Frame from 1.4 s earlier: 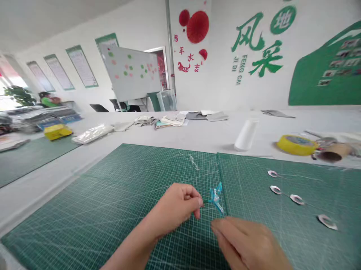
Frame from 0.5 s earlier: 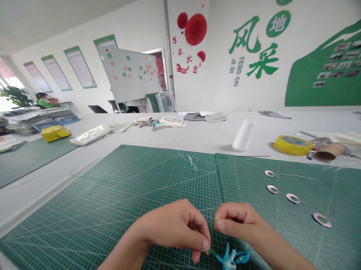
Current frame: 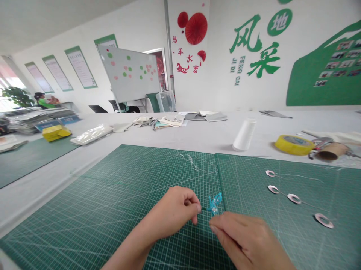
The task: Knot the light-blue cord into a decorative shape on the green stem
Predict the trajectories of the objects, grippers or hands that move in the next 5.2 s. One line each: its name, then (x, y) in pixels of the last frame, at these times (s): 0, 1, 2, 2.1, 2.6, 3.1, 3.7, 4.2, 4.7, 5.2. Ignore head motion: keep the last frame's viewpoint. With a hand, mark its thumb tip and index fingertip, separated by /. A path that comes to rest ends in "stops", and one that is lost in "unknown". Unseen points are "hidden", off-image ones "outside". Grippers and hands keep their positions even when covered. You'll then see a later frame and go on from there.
light-blue beaded cord ornament on green stem: (215, 205) (216, 188) (232, 254) (227, 249) (215, 195) (226, 220) (221, 241) (215, 193) (216, 191) (232, 246)
left hand: (198, 209)/(199, 218) (203, 202)/(201, 203) (208, 249)/(212, 259) (205, 241)/(208, 252) (200, 202)/(200, 211) (207, 221)/(207, 224) (198, 232)/(199, 243) (201, 202)/(202, 206) (202, 201)/(200, 206) (205, 240)/(210, 252)
right hand: (217, 226)/(212, 240) (219, 216)/(214, 224) (214, 223)/(226, 240) (213, 223)/(222, 241) (217, 225)/(214, 237) (209, 219)/(209, 236) (211, 219)/(214, 236) (212, 224)/(204, 229) (211, 216)/(209, 231) (214, 211)/(219, 225)

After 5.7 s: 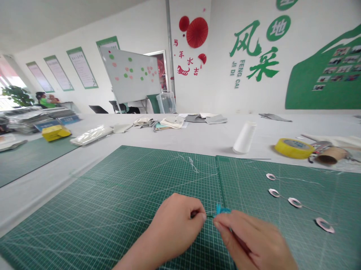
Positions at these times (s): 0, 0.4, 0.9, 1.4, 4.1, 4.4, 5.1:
light-blue beaded cord ornament on green stem: (221, 211) (218, 194) (199, 178) (202, 179) (213, 174) (225, 174) (227, 179)
left hand: (200, 215)/(202, 230) (205, 201)/(208, 203) (194, 183)/(194, 191) (196, 184)/(196, 192) (206, 180)/(207, 187) (220, 180)/(220, 189) (219, 185)/(219, 189)
right hand: (218, 227)/(213, 234) (216, 225)/(209, 231) (233, 199)/(233, 211) (259, 190)/(252, 191) unknown

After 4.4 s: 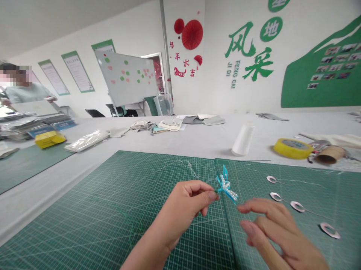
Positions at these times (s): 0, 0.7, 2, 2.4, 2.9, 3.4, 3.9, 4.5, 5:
light-blue beaded cord ornament on green stem: (225, 186) (227, 190) (255, 263) (239, 241) (226, 195) (229, 194) (262, 263) (232, 210) (224, 189)
left hand: (220, 193)/(221, 203) (219, 198)/(220, 202) (221, 260)/(227, 268) (212, 230)/(217, 248) (208, 202)/(210, 215) (217, 204)/(216, 210) (227, 253)/(233, 268) (211, 212)/(213, 226) (210, 198)/(211, 209)
right hand: (235, 217)/(235, 223) (224, 202)/(223, 211) (232, 227)/(233, 235) (230, 217)/(232, 231) (229, 228)/(222, 230) (225, 218)/(224, 233) (225, 211)/(228, 220) (238, 212)/(235, 221) (229, 229)/(226, 241)

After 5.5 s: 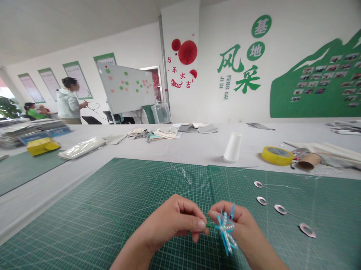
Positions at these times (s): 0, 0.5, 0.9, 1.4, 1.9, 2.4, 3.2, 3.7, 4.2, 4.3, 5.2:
light-blue beaded cord ornament on green stem: (225, 228) (236, 261) (216, 250) (207, 195) (209, 195) (233, 256) (215, 216) (207, 191) (227, 236) (230, 246) (214, 208)
left hand: (205, 227)/(208, 233) (206, 256)/(212, 264) (195, 238)/(197, 255) (193, 203)/(193, 214) (197, 204)/(194, 212) (206, 251)/(208, 265) (194, 224)/(193, 237) (194, 204)/(193, 207) (204, 232)/(202, 235) (205, 242)/(204, 245) (194, 214)/(194, 224)
right hand: (208, 214)/(212, 223) (205, 222)/(208, 230) (208, 225)/(212, 239) (208, 228)/(202, 234) (205, 217)/(205, 233) (206, 218)/(210, 230) (211, 227)/(208, 240) (209, 228)/(209, 244) (206, 220)/(209, 233) (207, 220)/(208, 232) (211, 222)/(211, 235)

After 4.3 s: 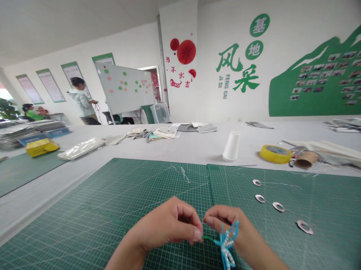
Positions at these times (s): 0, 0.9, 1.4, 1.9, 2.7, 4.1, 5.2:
light-blue beaded cord ornament on green stem: (227, 242) (212, 206) (208, 192) (226, 233) (217, 236) (232, 264) (209, 193)
left hand: (202, 239)/(202, 242) (192, 212)/(193, 221) (197, 200)/(194, 207) (204, 229)/(204, 235) (195, 225)/(197, 238) (202, 257)/(206, 263) (195, 201)/(195, 211)
right hand: (205, 218)/(206, 229) (209, 219)/(209, 232) (207, 219)/(209, 235) (206, 218)/(209, 232) (212, 214)/(213, 228) (206, 226)/(209, 236) (208, 225)/(203, 232)

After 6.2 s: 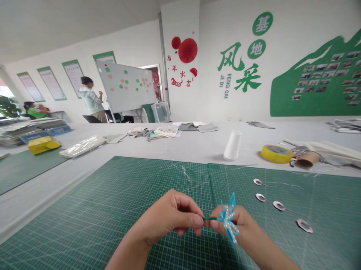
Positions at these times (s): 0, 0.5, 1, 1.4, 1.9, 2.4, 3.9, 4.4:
light-blue beaded cord ornament on green stem: (228, 218) (237, 257) (220, 245) (211, 194) (223, 212) (236, 258) (224, 212) (233, 251)
left hand: (204, 221)/(203, 225) (205, 252)/(208, 259) (195, 229)/(196, 240) (194, 203)/(195, 211) (203, 216)/(202, 222) (205, 252)/(207, 257) (204, 216)/(202, 221) (206, 247)/(208, 254)
right hand: (207, 222)/(217, 235) (213, 222)/(222, 232) (211, 223)/(211, 235) (213, 227)/(209, 240) (210, 217)/(208, 232) (210, 217)/(209, 226) (210, 214)/(214, 230) (210, 214)/(212, 224)

